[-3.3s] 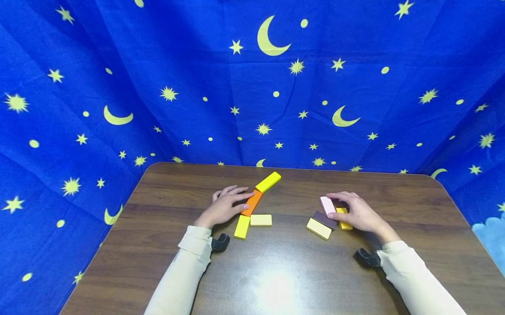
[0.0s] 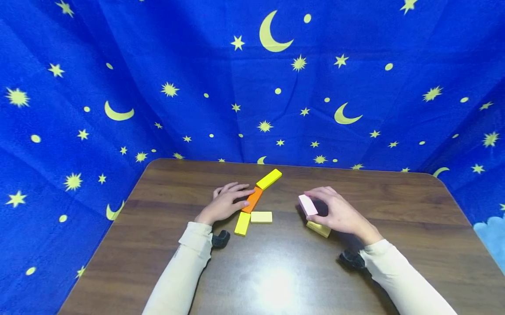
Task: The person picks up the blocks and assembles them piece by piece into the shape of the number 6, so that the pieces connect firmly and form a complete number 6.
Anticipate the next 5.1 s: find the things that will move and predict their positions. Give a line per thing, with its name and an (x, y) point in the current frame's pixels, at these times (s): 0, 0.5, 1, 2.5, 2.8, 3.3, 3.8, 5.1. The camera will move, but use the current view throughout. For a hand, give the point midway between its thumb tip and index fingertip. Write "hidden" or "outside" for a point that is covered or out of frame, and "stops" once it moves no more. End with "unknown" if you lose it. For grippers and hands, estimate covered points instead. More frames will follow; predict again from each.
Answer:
pink block: (308, 206) (298, 212) (289, 220) (285, 223) stops
right hand: (304, 207) (295, 213) (287, 220) (282, 224) (282, 224) (282, 224) (282, 223) (327, 208)

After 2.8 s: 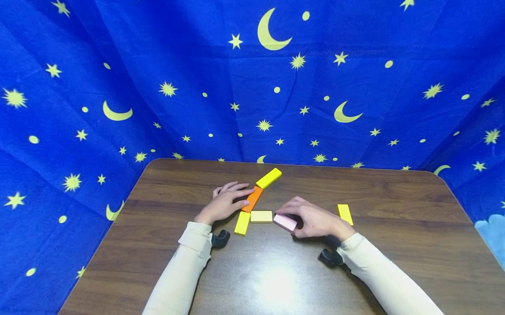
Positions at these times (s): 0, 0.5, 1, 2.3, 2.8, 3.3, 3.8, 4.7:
right hand: (282, 223) (282, 223) (282, 223) (327, 208) (340, 207) (344, 212) (342, 214) (341, 215)

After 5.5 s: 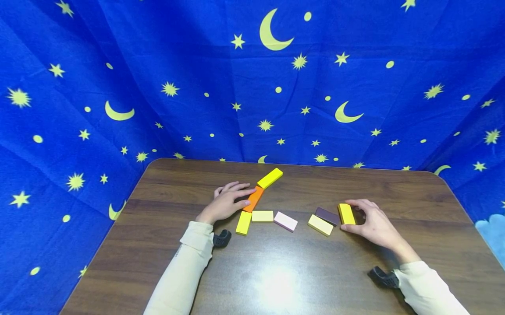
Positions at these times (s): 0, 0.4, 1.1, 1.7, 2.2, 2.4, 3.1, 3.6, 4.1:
yellow block: (346, 214) (347, 214) (344, 217) (333, 223) (324, 229) (320, 232) (311, 239) (308, 240) (306, 240)
right hand: (343, 214) (344, 214) (339, 218) (329, 224) (320, 230) (316, 233) (306, 240) (303, 241) (301, 242)

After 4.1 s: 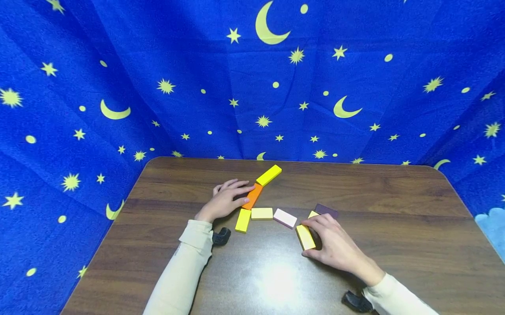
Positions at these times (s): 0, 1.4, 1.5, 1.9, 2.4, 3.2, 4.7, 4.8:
right hand: (301, 239) (298, 240) (298, 240) (298, 239) (310, 228) (326, 213) stops

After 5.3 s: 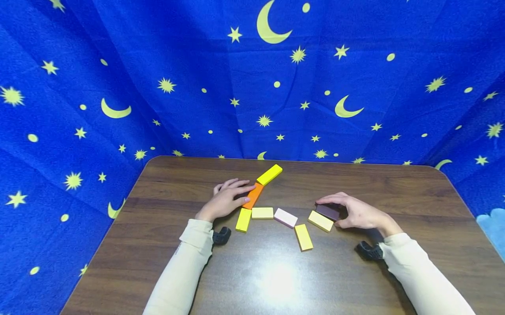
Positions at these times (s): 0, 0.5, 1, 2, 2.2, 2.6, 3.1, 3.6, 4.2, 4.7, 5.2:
dark purple block: (327, 213) (329, 213) (330, 213) (332, 214) (330, 216) (326, 220) (319, 227) (311, 233) (301, 250) (297, 256) (296, 256)
right hand: (325, 214) (325, 214) (324, 215) (328, 216) (327, 217) (323, 222) (317, 229) (308, 237) (298, 252) (293, 260) (293, 260)

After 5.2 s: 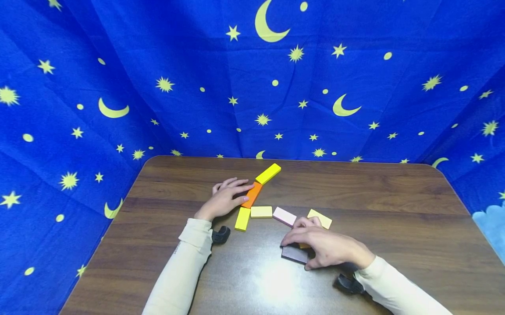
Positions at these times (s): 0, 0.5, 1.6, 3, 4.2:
right hand: (292, 259) (293, 259) (297, 250) (320, 219) (318, 221)

